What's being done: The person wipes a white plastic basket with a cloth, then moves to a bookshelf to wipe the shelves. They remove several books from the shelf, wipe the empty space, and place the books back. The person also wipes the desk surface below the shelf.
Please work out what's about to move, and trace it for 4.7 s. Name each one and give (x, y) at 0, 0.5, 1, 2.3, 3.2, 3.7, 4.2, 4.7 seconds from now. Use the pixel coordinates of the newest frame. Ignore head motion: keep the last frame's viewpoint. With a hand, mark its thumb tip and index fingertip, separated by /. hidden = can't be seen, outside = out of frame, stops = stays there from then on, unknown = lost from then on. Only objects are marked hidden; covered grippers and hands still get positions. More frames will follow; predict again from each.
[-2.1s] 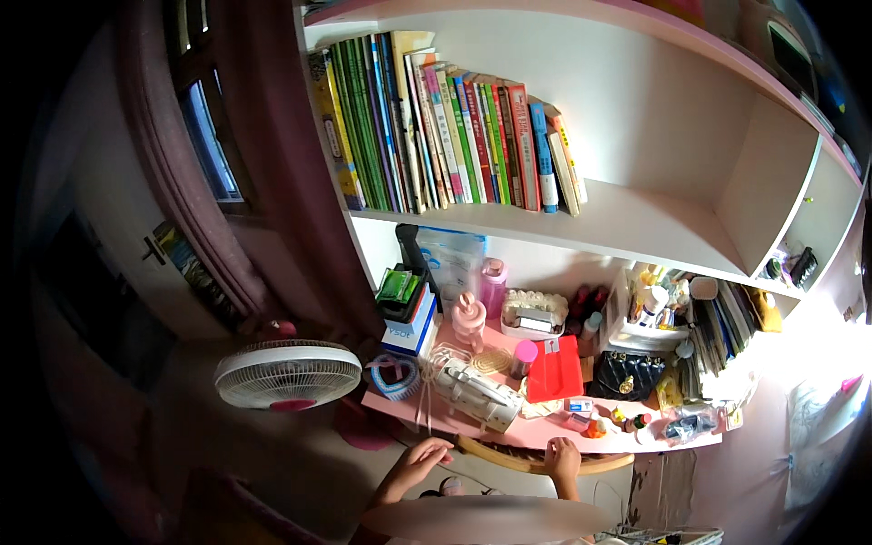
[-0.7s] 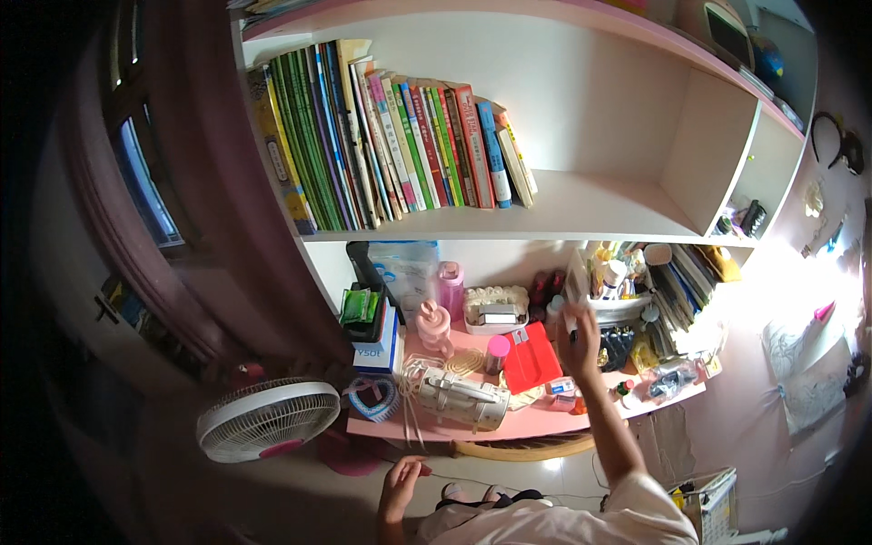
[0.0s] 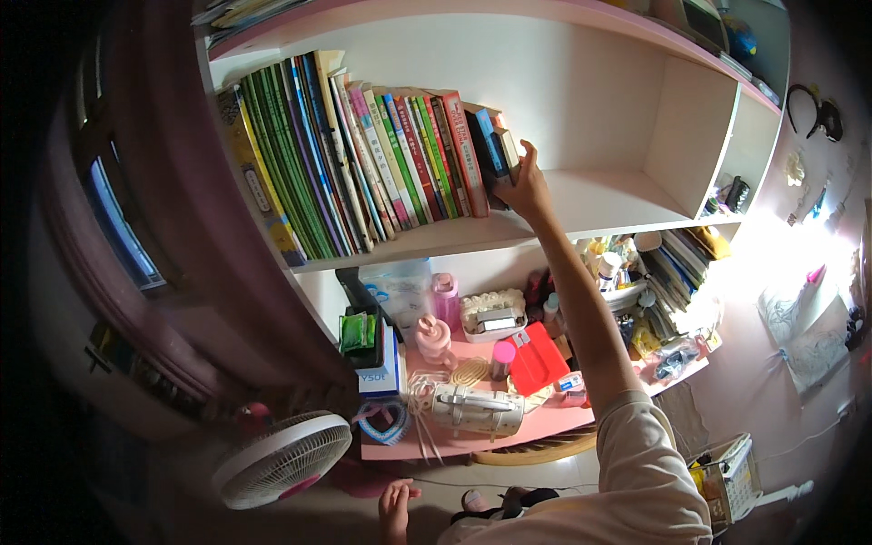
bunch of small books with black cover: (493, 147) (513, 138) (653, 150) (650, 151) (647, 153) (653, 151) (641, 153) (629, 149)
left hand: (406, 487)/(413, 480) (424, 478)/(430, 474) (459, 443)/(463, 441) (469, 436)/(473, 433) (468, 431)/(471, 428) (459, 434)/(462, 430) (465, 434)/(466, 429) (466, 433)/(468, 427)
right hand: (491, 188)/(519, 141) (522, 171)/(540, 155) (647, 174)/(662, 181) (641, 174)/(670, 182) (646, 169)/(663, 177) (651, 175)/(685, 155) (656, 141)/(670, 117) (649, 129)/(662, 126)

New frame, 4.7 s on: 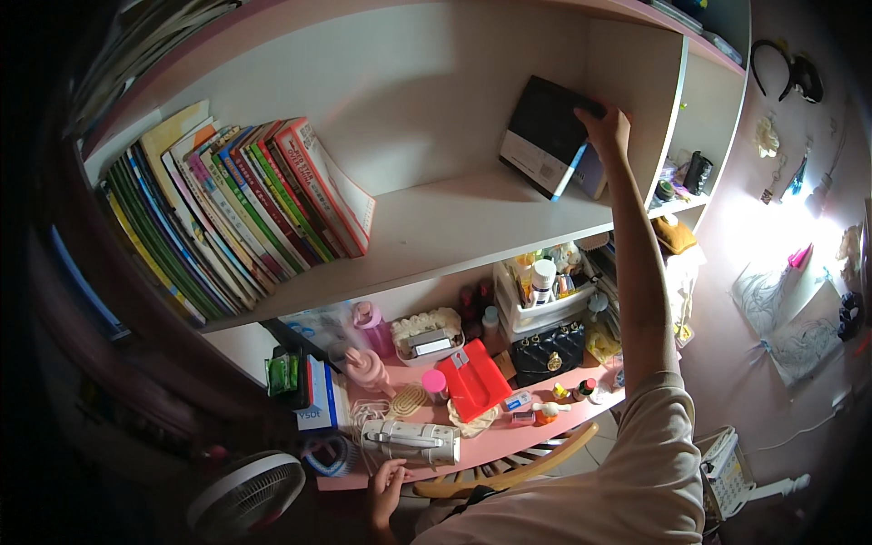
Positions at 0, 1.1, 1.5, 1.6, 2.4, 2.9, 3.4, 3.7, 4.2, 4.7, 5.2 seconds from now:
bunch of small books with black cover: (555, 138) (584, 134) (580, 141) stops
bunch of red and green books: (316, 191) (316, 191) (316, 191) (316, 191) (316, 191) (316, 191) (316, 191) (316, 191) (316, 191) (316, 191) (305, 176)
left hand: (401, 468)/(405, 461) (405, 471)/(407, 464) (404, 476)/(406, 469) (403, 478)/(404, 471) (398, 482)/(402, 475) (414, 464)/(418, 458) (418, 476)/(419, 469) (416, 479)/(417, 472) (418, 475)/(418, 467) (345, 339)/(330, 310) (325, 242)/(300, 218)
right hand: (576, 110)/(594, 105) (547, 153)/(542, 142) (423, 233)/(415, 230) (415, 238)/(412, 238) (492, 266)/(494, 259) (567, 385)/(571, 384) (537, 390)/(540, 392) (538, 390)/(542, 391) (552, 370)/(549, 366) (363, 259)/(371, 207) (309, 234)/(343, 170)

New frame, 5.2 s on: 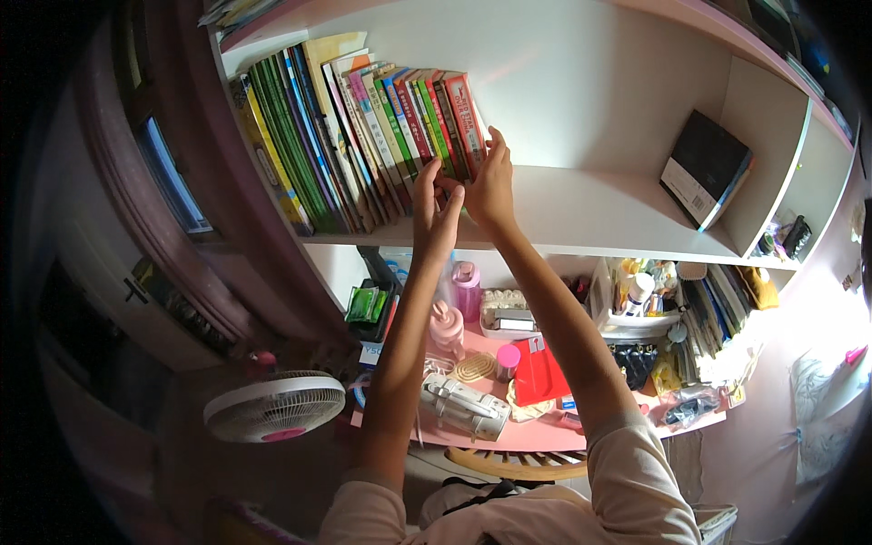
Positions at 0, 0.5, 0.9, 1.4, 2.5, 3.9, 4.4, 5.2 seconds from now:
bunch of red and green books: (455, 125) (464, 121) (474, 120) (496, 116) (704, 162) stops
bunch of books with floral cover: (395, 129) (395, 129) (395, 129) (395, 129) (395, 129) (395, 129) (401, 120) (429, 115)
left hand: (462, 190)/(442, 162) (460, 179)/(451, 160) (471, 179)/(466, 165) (455, 178)/(436, 151) (451, 183)/(443, 164) (430, 198)/(410, 170) (421, 192)/(404, 171) (430, 189)/(407, 164)
right hand: (445, 179)/(494, 130) (457, 177)/(495, 136) (471, 173)/(513, 136) (492, 177)/(537, 139) (676, 185)/(734, 190) (483, 157)/(511, 130) (401, 178)/(443, 124) (434, 168)/(477, 124)

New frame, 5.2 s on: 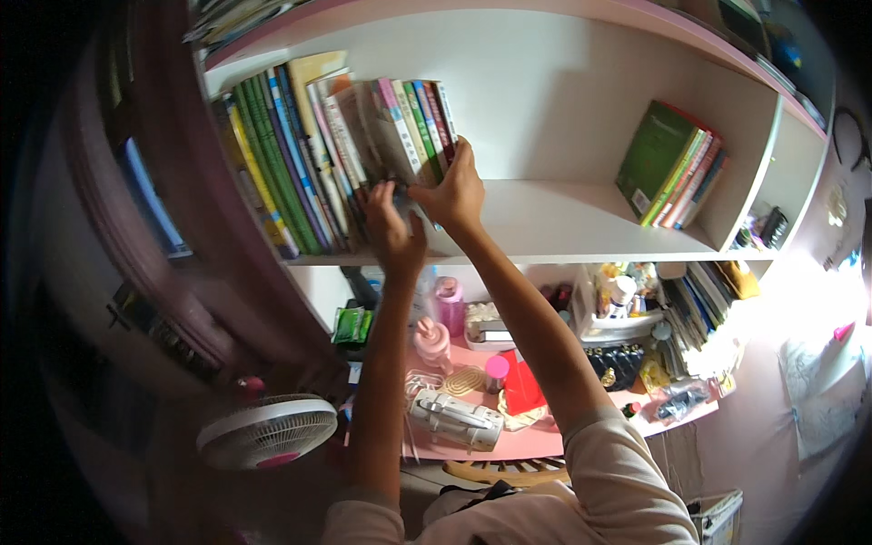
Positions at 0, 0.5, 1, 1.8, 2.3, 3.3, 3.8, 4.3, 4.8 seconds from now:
bunch of books with floral cover: (409, 134) (570, 140) (650, 152) (642, 144) (640, 157) stops
bunch of tall books with blue cover: (317, 155) (317, 155) (317, 155) (317, 155) (317, 155) (327, 139) (332, 134) (356, 121) (355, 121)
left hand: (411, 208)/(387, 183) (415, 223)/(399, 194) (605, 237)/(607, 180) (612, 220)/(604, 173) (476, 204)/(439, 165) (383, 218)/(305, 207) (386, 223)/(317, 196) (356, 186)/(341, 174) (377, 213)/(353, 175)
right hand: (413, 187)/(454, 141) (565, 181)/(609, 162) (619, 185)/(685, 187) (622, 185)/(669, 167) (541, 218)/(548, 196) (335, 203)/(372, 156) (343, 191)/(372, 161) (371, 182)/(400, 162) (343, 176)/(401, 129)

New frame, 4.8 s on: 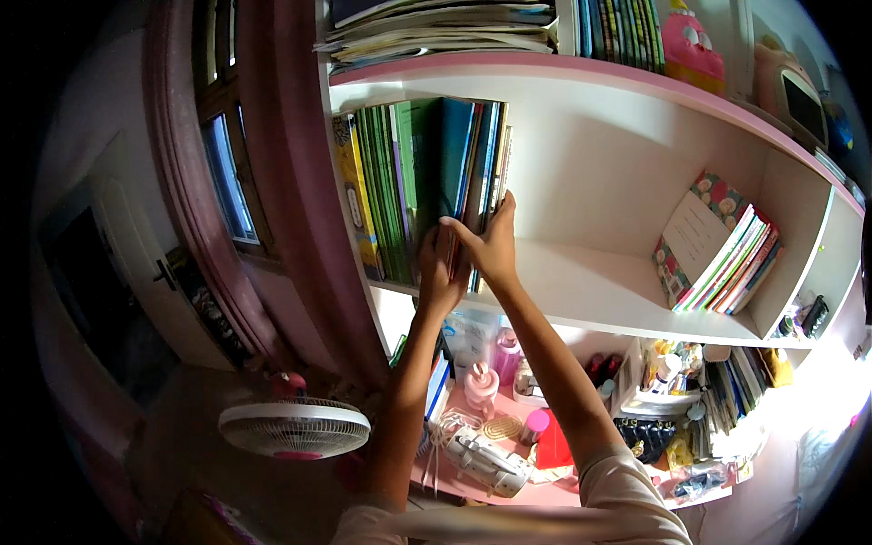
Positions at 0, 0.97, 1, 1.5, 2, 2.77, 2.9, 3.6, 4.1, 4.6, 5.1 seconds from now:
bunch of tall books with blue cover: (471, 170) (626, 180) (640, 182) (697, 212) (706, 221) (698, 236) stops
bunch of green workbooks: (401, 177) (401, 177) (401, 177) (401, 177) (401, 177) (401, 177) (401, 177) (410, 174) (421, 148) (468, 143) (482, 153)
bunch of yellow and green books: (362, 191) (362, 191) (362, 191) (362, 191) (362, 191) (362, 191) (362, 191) (364, 179) (382, 158) (429, 149) (444, 160)
left hand: (473, 258)/(458, 218) (603, 283)/(585, 240) (612, 287)/(595, 242) (676, 308)/(670, 260) (683, 315)/(673, 264) (583, 288)/(567, 252) (505, 259)/(478, 231) (406, 240)/(366, 222) (420, 231)/(384, 217) (458, 251)/(417, 233) (465, 261)/(420, 242)
right hand: (451, 218)/(508, 187) (601, 243)/(643, 222) (612, 245)/(655, 225) (685, 252)/(727, 248) (685, 258)/(738, 259) (619, 279)/(632, 261) (571, 276)/(581, 256) (384, 219)/(434, 174) (374, 211)/(444, 164) (412, 207)/(472, 149) (421, 206)/(491, 153)

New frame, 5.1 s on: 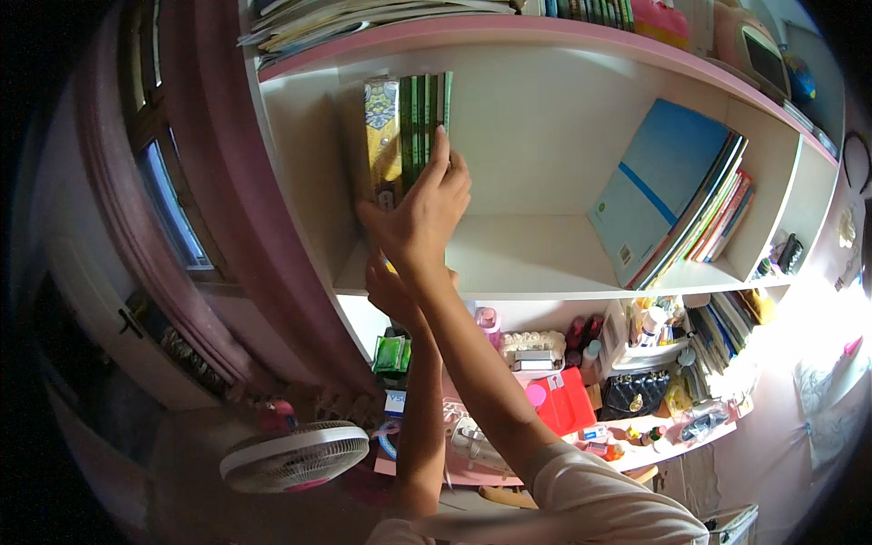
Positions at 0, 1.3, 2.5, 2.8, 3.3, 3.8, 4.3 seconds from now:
bunch of green workbooks: (436, 134) (413, 159) (660, 165) (660, 180) (660, 198) stops
bunch of yellow and green books: (392, 147) (333, 179) (349, 198) (349, 198) (349, 198) (348, 191) (493, 164)
left hand: (429, 253)/(377, 241) (439, 259)/(369, 230) (656, 268)/(634, 215) (647, 269)/(636, 224) (507, 274)/(469, 241) (370, 238)/(334, 239) (526, 252)/(479, 243)
right hand: (373, 202)/(446, 131) (398, 214)/(433, 167) (645, 202)/(689, 179) (638, 218)/(658, 188) (555, 264)/(558, 247) (457, 308)/(458, 277) (507, 249)/(537, 187)

